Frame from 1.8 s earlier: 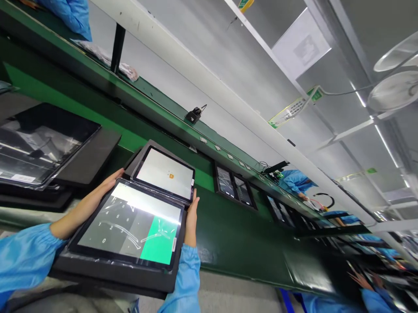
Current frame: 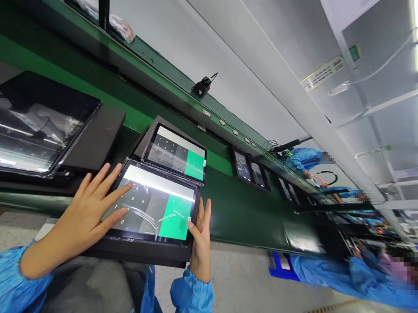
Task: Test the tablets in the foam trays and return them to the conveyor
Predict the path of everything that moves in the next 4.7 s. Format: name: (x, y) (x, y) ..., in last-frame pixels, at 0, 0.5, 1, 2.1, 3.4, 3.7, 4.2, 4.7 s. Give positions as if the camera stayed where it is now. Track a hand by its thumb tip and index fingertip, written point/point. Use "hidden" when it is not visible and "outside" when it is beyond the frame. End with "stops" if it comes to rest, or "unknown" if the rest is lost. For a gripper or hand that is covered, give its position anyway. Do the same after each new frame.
left hand: (123, 208)/(134, 184) (98, 196)/(106, 168) unknown
right hand: (189, 219)/(209, 199) (184, 221)/(205, 198) (200, 213)/(205, 199) (202, 168)/(206, 159) unknown

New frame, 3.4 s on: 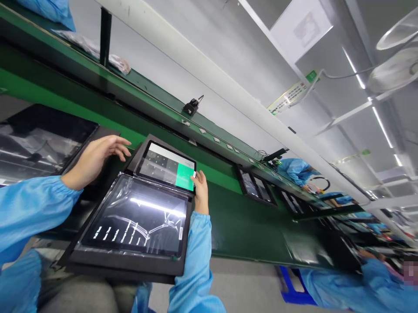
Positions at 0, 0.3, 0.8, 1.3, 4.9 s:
left hand: (118, 138)/(129, 145) (137, 162)/(141, 163) (136, 157)/(144, 158) (138, 158)/(147, 150) unknown

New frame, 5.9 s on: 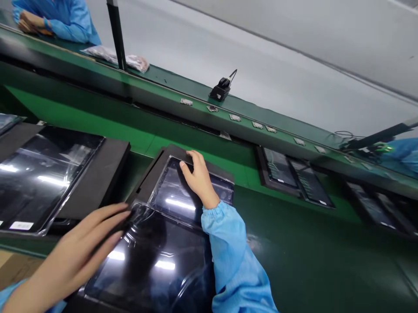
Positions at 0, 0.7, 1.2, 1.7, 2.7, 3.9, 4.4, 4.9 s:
left hand: (108, 241)/(120, 220) (135, 215)/(145, 204) unknown
right hand: (181, 164)/(183, 153) (195, 159)/(191, 153) (218, 202)/(212, 189) (232, 210)/(224, 195) (226, 215)/(232, 196) (221, 204)/(226, 185) stops

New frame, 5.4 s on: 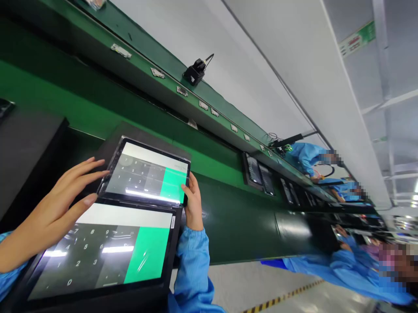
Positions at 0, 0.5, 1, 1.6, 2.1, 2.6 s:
left hand: (94, 193)/(108, 174) (48, 260)/(71, 226) (51, 261)/(78, 232) (26, 263)/(65, 225) (32, 255)/(66, 221) (107, 217)/(121, 189)
right hand: (184, 185)/(190, 173) (160, 251)/(182, 218) (159, 250)/(186, 218) (158, 253)/(184, 218) (162, 247)/(185, 218) (111, 292)/(123, 258)

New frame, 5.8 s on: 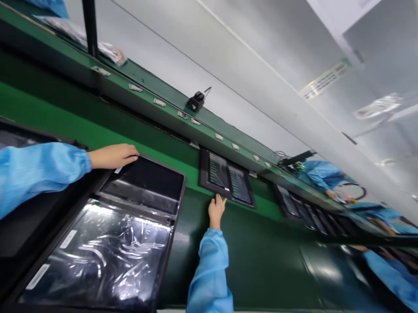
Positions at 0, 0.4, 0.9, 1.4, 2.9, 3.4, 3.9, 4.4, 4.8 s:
black foam tray with two tablets: (227, 178) (211, 176) stops
black foam tray with two tablets: (118, 222) (114, 222) (109, 213) (114, 218) (123, 218) stops
left hand: (139, 154)/(139, 156) (135, 157)/(137, 153) (135, 156)/(141, 153) (164, 212)/(172, 206) unknown
right hand: (217, 195)/(212, 192) (165, 210)/(164, 198) (142, 227)/(149, 211) (143, 298)/(176, 253) (161, 185)/(160, 175) (147, 247)/(143, 232) (163, 207)/(158, 202) (166, 208)/(164, 199) (160, 226)/(179, 204)

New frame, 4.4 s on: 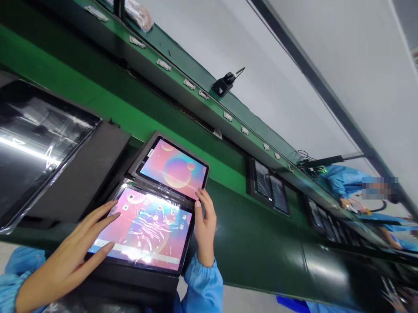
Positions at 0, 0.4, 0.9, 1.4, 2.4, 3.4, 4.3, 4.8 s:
left hand: (104, 245)/(120, 213) (117, 223)/(123, 192) (122, 213)/(124, 185) (126, 206)/(131, 179) (135, 195)/(138, 172) (134, 197)/(139, 175) (136, 198)/(142, 176) (135, 198)/(142, 177)
right hand: (198, 202)/(195, 193) (190, 217)/(208, 198) (202, 201)/(214, 189) (205, 169)/(215, 162) (203, 181)/(215, 170) (207, 182)/(219, 172) (164, 153)/(156, 149) (166, 152)/(159, 147)

